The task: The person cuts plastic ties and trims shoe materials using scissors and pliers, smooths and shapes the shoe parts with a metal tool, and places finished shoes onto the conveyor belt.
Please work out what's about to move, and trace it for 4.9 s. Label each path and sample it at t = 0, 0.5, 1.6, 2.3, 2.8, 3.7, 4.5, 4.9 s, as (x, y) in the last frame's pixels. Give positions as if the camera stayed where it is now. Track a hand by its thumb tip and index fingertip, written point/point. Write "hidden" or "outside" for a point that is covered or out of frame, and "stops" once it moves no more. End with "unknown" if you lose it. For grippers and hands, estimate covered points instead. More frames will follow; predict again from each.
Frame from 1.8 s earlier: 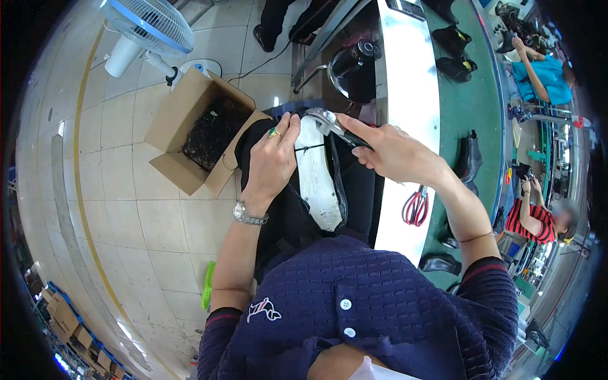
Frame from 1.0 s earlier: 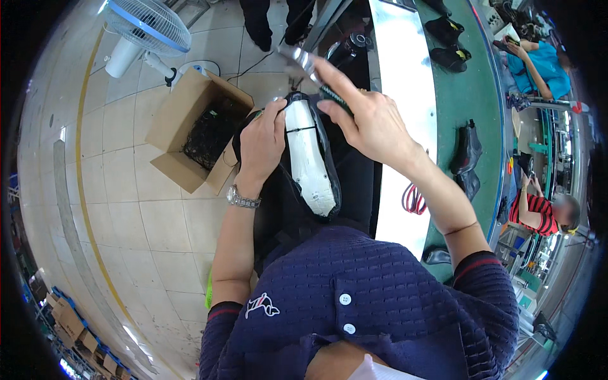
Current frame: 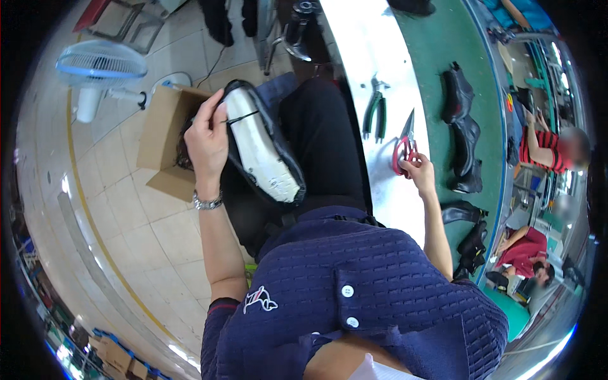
black ankle boot with white insole: (263, 144) (262, 143) (266, 141) (291, 70) (285, 70) (274, 77) (279, 74) (280, 73)
green-handled lasting pliers: (376, 107) (376, 107) (376, 107) (376, 98) (318, 71) (321, 48) (307, 63) (300, 61)
red-handled scissors: (406, 147) (304, 171) (408, 155) (406, 161) stops
left hand: (222, 104)/(220, 91) (235, 120)/(233, 121) (244, 131)/(233, 100) (282, 41)/(270, 50) (292, 94)/(274, 53) (290, 88)/(281, 58) (288, 90)/(285, 68) (296, 90)/(286, 70)
right hand: (403, 162)/(409, 157) (321, 166)/(305, 193) (413, 167)/(420, 160) (372, 94)/(374, 81) (317, 75)/(303, 46) (322, 49)/(313, 24) (313, 70)/(301, 40) (306, 77)/(294, 45)

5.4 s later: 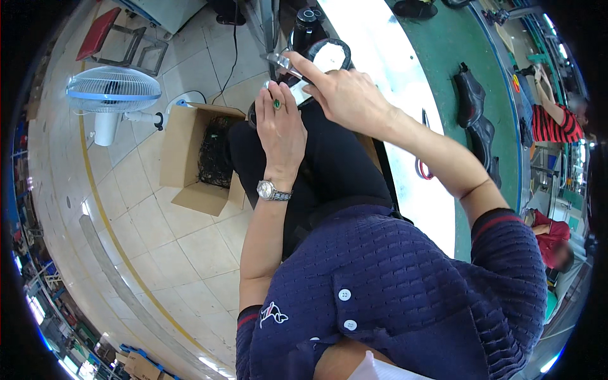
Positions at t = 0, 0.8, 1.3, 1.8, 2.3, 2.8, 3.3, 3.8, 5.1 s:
black ankle boot with white insole: (302, 84) (294, 98) (268, 152) (286, 152) stops
green-handled lasting pliers: (302, 73) (302, 67) (321, 145) (294, 153) (310, 153) (267, 101) (275, 98) (287, 123) (309, 164)
left hand: (292, 112)/(282, 85) (279, 125)/(259, 91) (259, 165)/(257, 175) (275, 175)/(274, 175) (264, 144)/(274, 126) (278, 140)/(270, 118) (280, 143)/(269, 118) (289, 159)/(273, 126) (293, 166)/(268, 140)
right hand: (311, 90)/(295, 58) (312, 79)/(293, 54) (322, 165)/(303, 134) (314, 166)/(276, 153) (324, 164)/(290, 151) (288, 112)/(246, 102) (290, 125)/(258, 109) (301, 142)/(266, 128) (333, 173)/(284, 168)

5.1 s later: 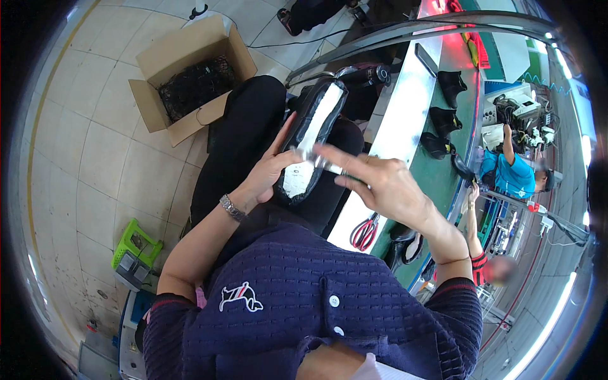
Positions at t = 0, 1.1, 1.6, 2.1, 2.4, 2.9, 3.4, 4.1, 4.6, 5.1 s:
black ankle boot with white insole: (310, 138) (309, 137) (309, 138) (306, 142) (301, 142) (306, 139) (315, 136) (312, 178) (308, 184) (304, 168)
green-handled lasting pliers: (321, 161) (331, 167) (301, 167) (284, 224) (286, 220) (326, 147) (369, 214) (345, 228) (328, 222) (326, 208)
left hand: (305, 152)/(293, 115) (277, 142)/(290, 127) (297, 179)/(287, 128) (297, 202)/(285, 130) (291, 202)/(283, 136) (294, 166)/(298, 147) (307, 189)/(304, 111) (337, 164)/(320, 145) (329, 171)/(317, 163) (324, 147)/(313, 147)
right hand: (340, 184)/(320, 147) (343, 175)/(294, 174) (315, 175)/(292, 146) (310, 220)/(270, 217) (305, 219)/(271, 217) (329, 171)/(332, 131) (362, 207)/(357, 203) (326, 215)/(318, 241) (306, 230)/(310, 243) (304, 210)/(310, 225)

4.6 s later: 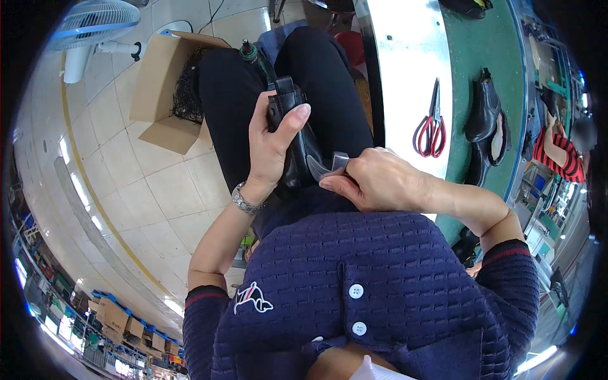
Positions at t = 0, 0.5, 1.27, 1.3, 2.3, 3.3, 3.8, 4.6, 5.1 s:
black ankle boot with white insole: (295, 135) (286, 116) (294, 135) (292, 132) (289, 120) (345, 118) (440, 105) (489, 69) (489, 69)
black ankle boot with white insole: (465, 7) (465, 7) (465, 7) (465, 7) (465, 7) (465, 7) (465, 7) (463, 10) (527, 56)
green-handled lasting pliers: (335, 171) (327, 151) (337, 163) (338, 161) (397, 87) (408, 95) stops
left hand: (306, 107)/(295, 103) (285, 83)/(282, 86) (304, 106)/(293, 106) (302, 103)/(291, 104) (245, 83)/(290, 85) (316, 97)/(270, 34) (376, 48)/outside unknown
right hand: (324, 184)/(346, 189) (309, 164)/(338, 168) (319, 171)/(370, 184) (317, 168)/(368, 182) (381, 102)/(388, 81) (383, 177)/(390, 130) (468, 132)/(468, 116) (460, 12)/(469, 5) (521, 43)/(517, 46)

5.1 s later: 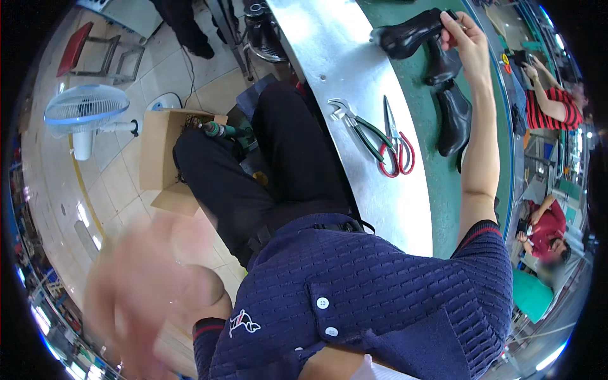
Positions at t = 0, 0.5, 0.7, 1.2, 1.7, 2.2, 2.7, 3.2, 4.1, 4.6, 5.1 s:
black ankle boot with white insole: (412, 34) (276, 166) (257, 162) (211, 181) (216, 162) (211, 161) (222, 159) (222, 163) (228, 163) (230, 162) (229, 157)
green-handled lasting pliers: (359, 126) (358, 125) (358, 124) (358, 123) (247, 138) (222, 128) (163, 85) (176, 121) (346, 108) stops
red-handled scissors: (395, 141) (395, 141) (395, 141) (395, 141) (395, 141) (395, 141) (395, 141) (395, 141) (396, 142) (304, 165) (245, 184)
left hand: (168, 366)/(173, 372) (286, 202)/(258, 136) (272, 204)/(232, 146) (190, 175)/(202, 168) (199, 138)/(183, 125) (185, 133)/(184, 121) (193, 135)/(190, 119) (188, 141)/(184, 132) (176, 164)/(166, 137) (193, 151)/(196, 147) (195, 151)/(194, 148)
right hand: (444, 18)/(443, 24) (272, 112)/(276, 121) (292, 111)/(288, 96) (361, 134)/(367, 113) (256, 152)/(248, 121) (230, 139)/(227, 109) (200, 110)/(177, 75) (214, 123)/(174, 102) (396, 144)/(408, 132) (321, 196)/(311, 173) (259, 182)/(280, 207)

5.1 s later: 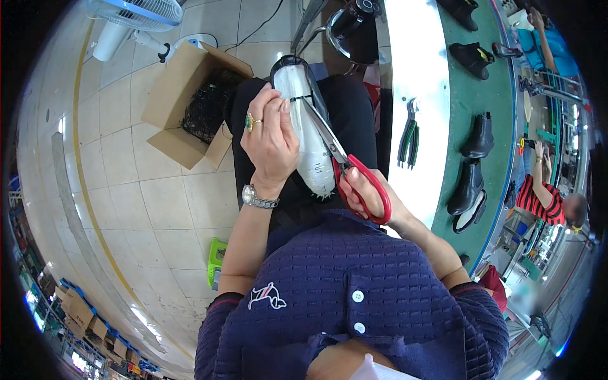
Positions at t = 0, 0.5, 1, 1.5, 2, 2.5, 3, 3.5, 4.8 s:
black ankle boot with white insole: (304, 126) (307, 124) (307, 124) (308, 111) (305, 154) (316, 162) (315, 144) (320, 155) (254, 134)
red-handled scissors: (344, 163) (342, 169) (422, 161) stops
black plastic tie: (296, 98) (183, 106) hidden hidden hidden hidden hidden hidden hidden
left hand: (282, 102)/(281, 99) (136, 133)/(139, 122) (255, 104)/(247, 97) (321, 163)/(295, 100) (314, 141)/(301, 102) (342, 146)/(324, 135) (316, 105)/(320, 115) (316, 116)/(324, 133) (237, 125)/(265, 119)
right hand: (352, 167)/(343, 196) (339, 184)/(336, 192) (419, 174)/(431, 168) (325, 139)/(345, 95) (324, 203)/(330, 153) (328, 197)/(335, 175) (321, 198)/(335, 141) (335, 186)/(337, 153) (413, 144)/(425, 134)

